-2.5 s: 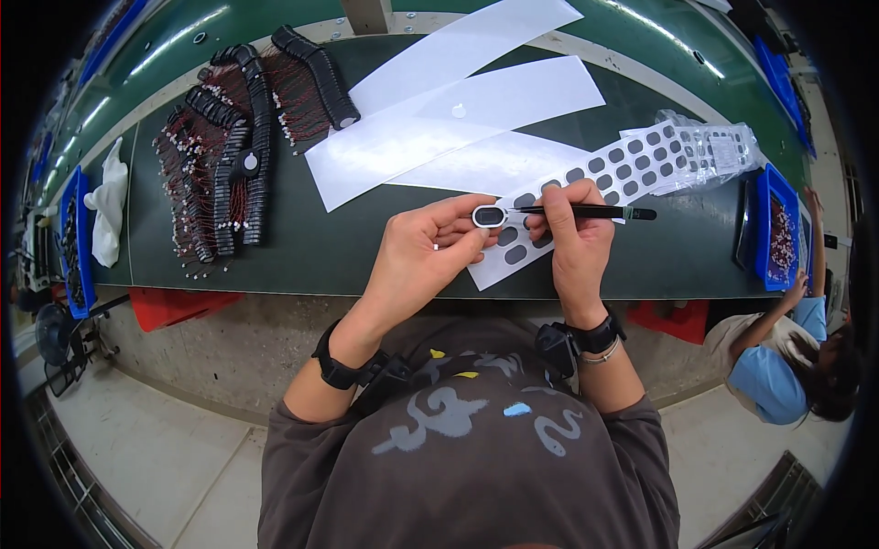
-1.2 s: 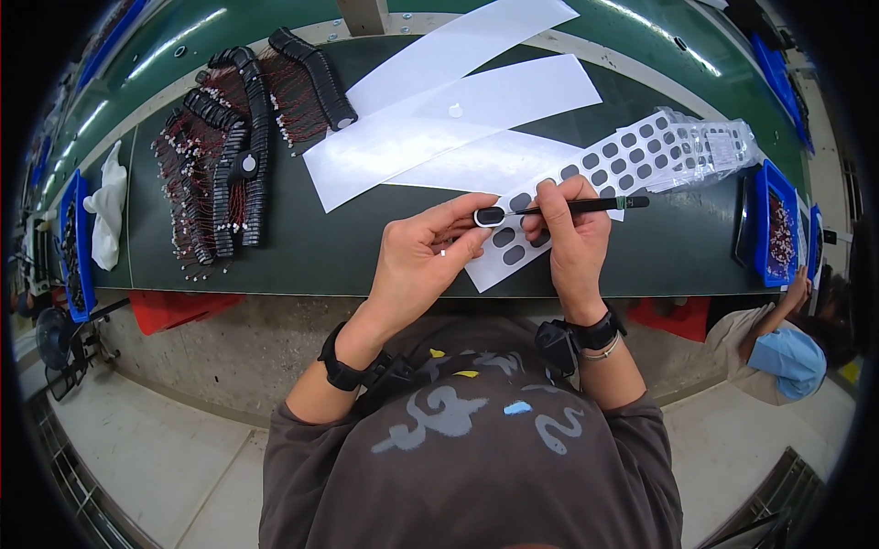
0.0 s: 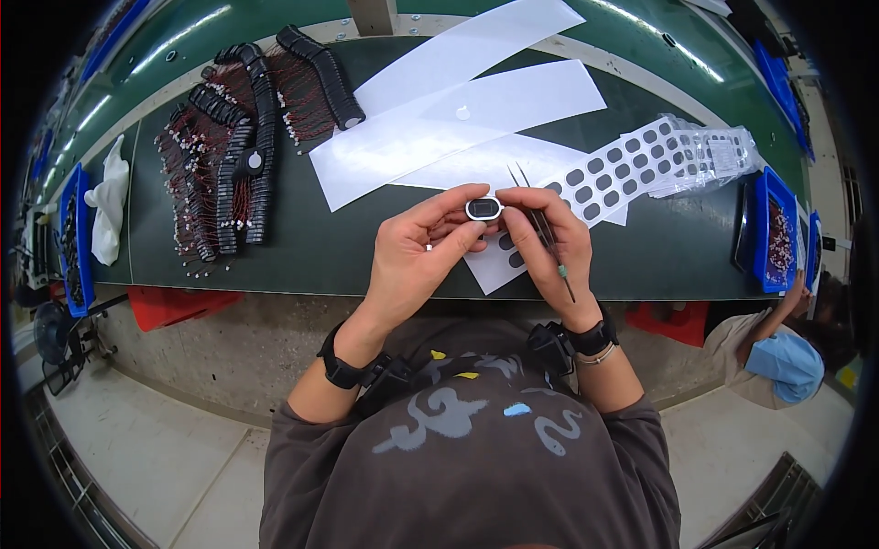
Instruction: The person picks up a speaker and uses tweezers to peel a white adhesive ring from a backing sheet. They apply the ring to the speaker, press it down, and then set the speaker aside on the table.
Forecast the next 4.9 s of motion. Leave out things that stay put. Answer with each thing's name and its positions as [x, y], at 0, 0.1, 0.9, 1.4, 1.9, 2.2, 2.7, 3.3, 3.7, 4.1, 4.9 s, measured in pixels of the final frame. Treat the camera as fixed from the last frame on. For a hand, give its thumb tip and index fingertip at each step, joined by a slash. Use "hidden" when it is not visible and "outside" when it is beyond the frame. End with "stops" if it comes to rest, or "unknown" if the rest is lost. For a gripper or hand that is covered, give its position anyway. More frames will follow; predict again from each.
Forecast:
black tweezers: [544, 231] [543, 230] [539, 230] [537, 236] [541, 235] [532, 232] [542, 236] [621, 278] [565, 249] [596, 245] [536, 70]
small black oval speaker: [482, 209] [481, 208] [489, 216] [505, 215] [493, 164] [479, 55] outside stops
small black oval speaker: hidden hidden hidden hidden hidden hidden hidden [352, 117] [513, 226] [458, 200] [448, 211]
white adhesive ring: [482, 209] [481, 208] [489, 216] [505, 215] [493, 160] [479, 53] outside stops
left hand: [476, 227]/[482, 188] [475, 226]/[479, 189] [478, 220]/[487, 190] [480, 206]/[495, 183] [478, 172]/[485, 150] outside [343, 138]/[338, 106] [373, 138]/[351, 98] [506, 248]/[528, 198] [466, 215]/[470, 173] [454, 227]/[458, 189]
right hand: [515, 217]/[503, 200] [512, 217]/[502, 199] [508, 216]/[500, 206] [494, 233]/[499, 203] [506, 218]/[506, 200] [502, 214]/[495, 203] [516, 215]/[510, 196] [602, 233]/[580, 216] [521, 241]/[526, 223] [570, 226]/[568, 200] [514, 62]/[511, 39]

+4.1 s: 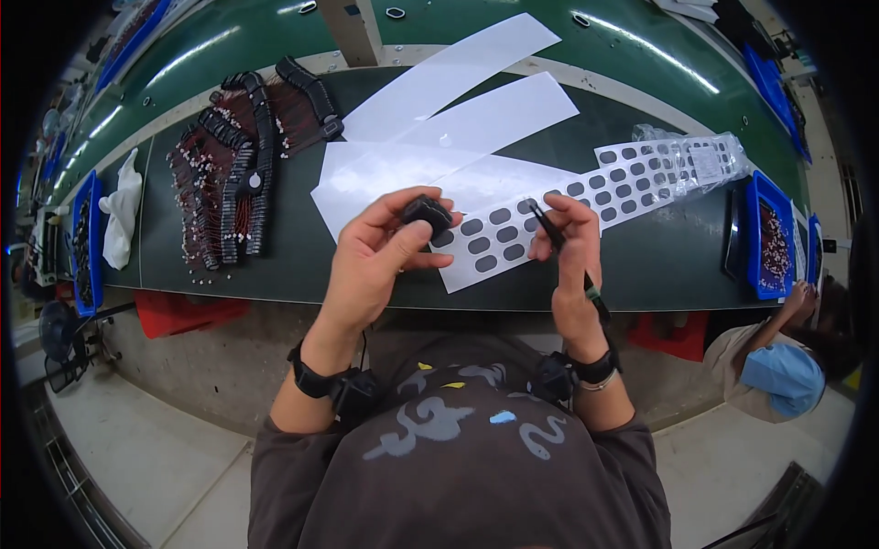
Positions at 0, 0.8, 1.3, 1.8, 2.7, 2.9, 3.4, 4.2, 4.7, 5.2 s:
black tweezers: [566, 254] [507, 91] [545, 163] [523, 213] [528, 210] [560, 205] [546, 229] [541, 226] hidden hidden
small black oval speaker: [430, 215] [425, 226] [383, 193] [413, 218] [459, 287] [448, 266] [450, 239] stops
white glossy liner strip: [448, 74] [448, 72] [456, 116] stops
white adhesive ring: hidden hidden hidden hidden [446, 241] [475, 222] [457, 239] [448, 242] stops
left hand: [435, 229]/[442, 191] [431, 242]/[435, 206] [395, 205]/[390, 174] [432, 239]/[431, 204] [455, 302]/[472, 269] [456, 284]/[464, 251] [459, 251]/[458, 223] unknown
right hand: [538, 237]/[537, 212] [485, 85]/[484, 63] [519, 152]/[512, 129] [471, 219]/[484, 224] [480, 214]/[494, 222] [538, 191]/[539, 209] [520, 213]/[519, 228] [510, 212]/[509, 225] unknown

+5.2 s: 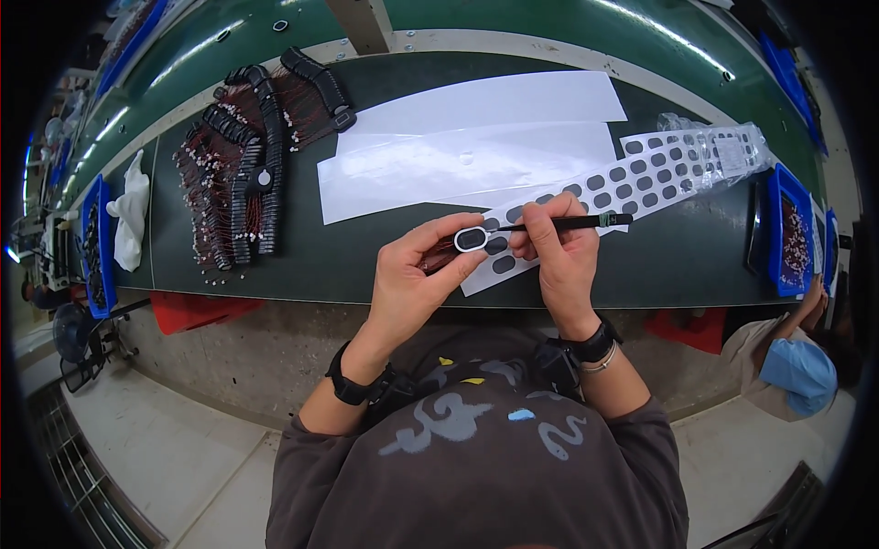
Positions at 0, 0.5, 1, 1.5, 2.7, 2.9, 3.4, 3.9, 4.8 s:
black tweezers: hidden hidden [528, 258] [579, 39] [573, 207] [572, 211] [575, 211] [569, 212] [560, 212]
small black oval speaker: [471, 239] [468, 239] [467, 236] [519, 7] [483, 4] stops
small black oval speaker: hidden hidden hidden [473, 241] [462, 223] [463, 223] [464, 222] [473, 231] [470, 231]
white adhesive ring: [470, 239] [469, 239] [470, 236] [519, 8] [483, 4] stops
white adhesive ring: hidden hidden hidden hidden [491, 229] [491, 229] [491, 228] [473, 231] [468, 231]
left hand: [480, 257]/[478, 218] [471, 257]/[475, 219] [473, 254]/[478, 215] [475, 260]/[481, 226] [471, 240]/[469, 205] [471, 239]/[470, 207] [472, 240]/[472, 208] [475, 245]/[477, 212] [478, 249]/[479, 215]

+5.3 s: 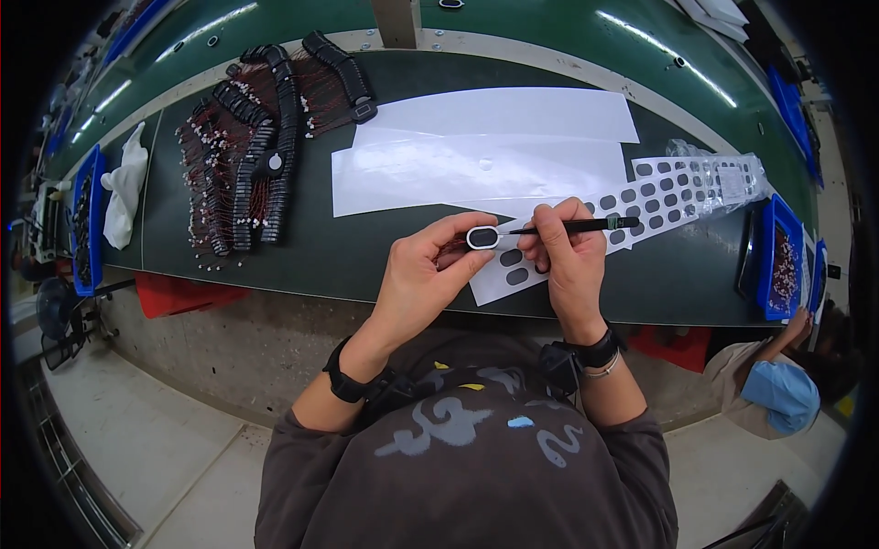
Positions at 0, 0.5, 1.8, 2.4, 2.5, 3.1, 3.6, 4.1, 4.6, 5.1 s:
black tweezers: [574, 226] hidden hidden [577, 226] [578, 226] [577, 224] [577, 225] [577, 225] [579, 236] [511, 278]

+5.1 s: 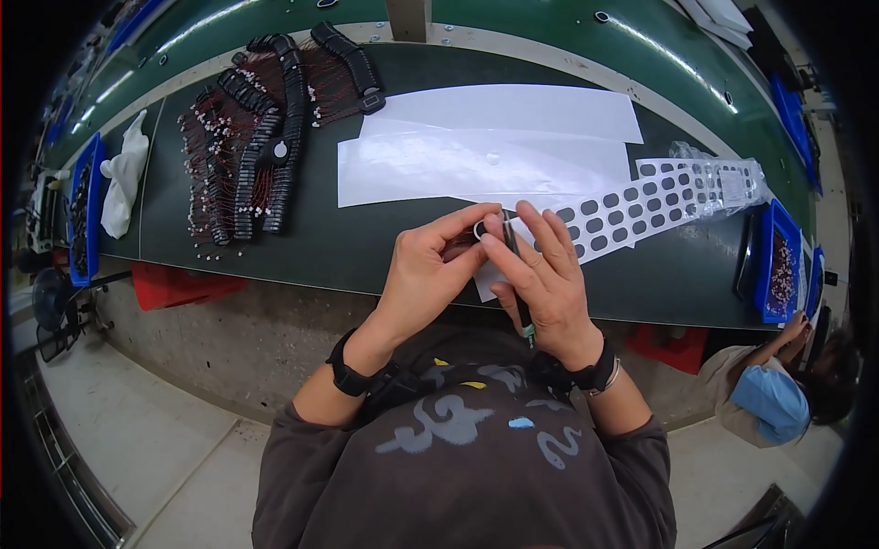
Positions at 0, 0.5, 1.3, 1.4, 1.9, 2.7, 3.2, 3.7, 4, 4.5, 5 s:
black tweezers: [518, 277] [537, 259] [613, 113] [585, 75] [673, 161] [586, 247] [589, 244] [600, 238] [589, 248] [612, 249] [613, 237]
small black oval speaker: [485, 229] [518, 123] outside outside outside outside outside outside outside outside hidden
small black oval speaker: hidden [485, 243] [473, 229] [468, 227] [472, 232] [501, 239] [503, 233] [507, 241] [501, 232] stops
white adhesive ring: hidden hidden hidden hidden hidden hidden hidden hidden [516, 262] [524, 264] [534, 241]
left hand: [485, 245]/[491, 208] [486, 257]/[486, 206] [480, 251]/[483, 212] [475, 248]/[477, 208] [475, 251]/[479, 209] [501, 256]/[506, 223] [502, 252]/[507, 220] [508, 257]/[515, 223] [504, 249]/[506, 218] stops
right hand: [497, 277]/[487, 240] [521, 245]/[510, 221] [587, 83]/[580, 78] [566, 57]/[562, 53] [625, 110]/[611, 99] [539, 245]/[549, 251] [542, 246]/[551, 252] [570, 222]/[568, 237] [545, 240]/[554, 249] [570, 235]/[571, 249] [590, 215]/[583, 234]

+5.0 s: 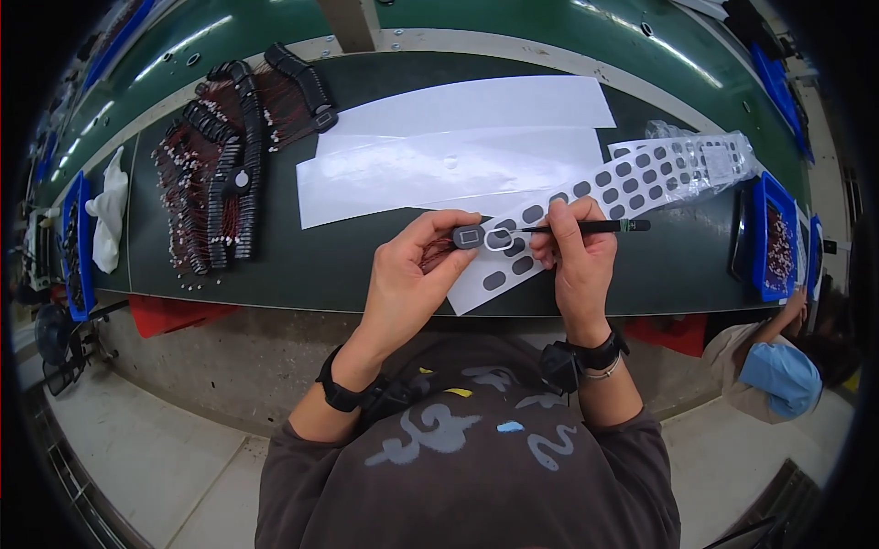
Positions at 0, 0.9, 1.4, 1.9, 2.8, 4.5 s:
black tweezers: [585, 226] [588, 226] [597, 233] [591, 232] [567, 221] hidden
white adhesive ring: [499, 239] [497, 241] [504, 244] [501, 244] [473, 236] hidden
right hand: [558, 206]/[553, 225] [558, 207]/[555, 227] [567, 209]/[563, 229] [559, 214]/[556, 232] [537, 204]/[532, 219] unknown

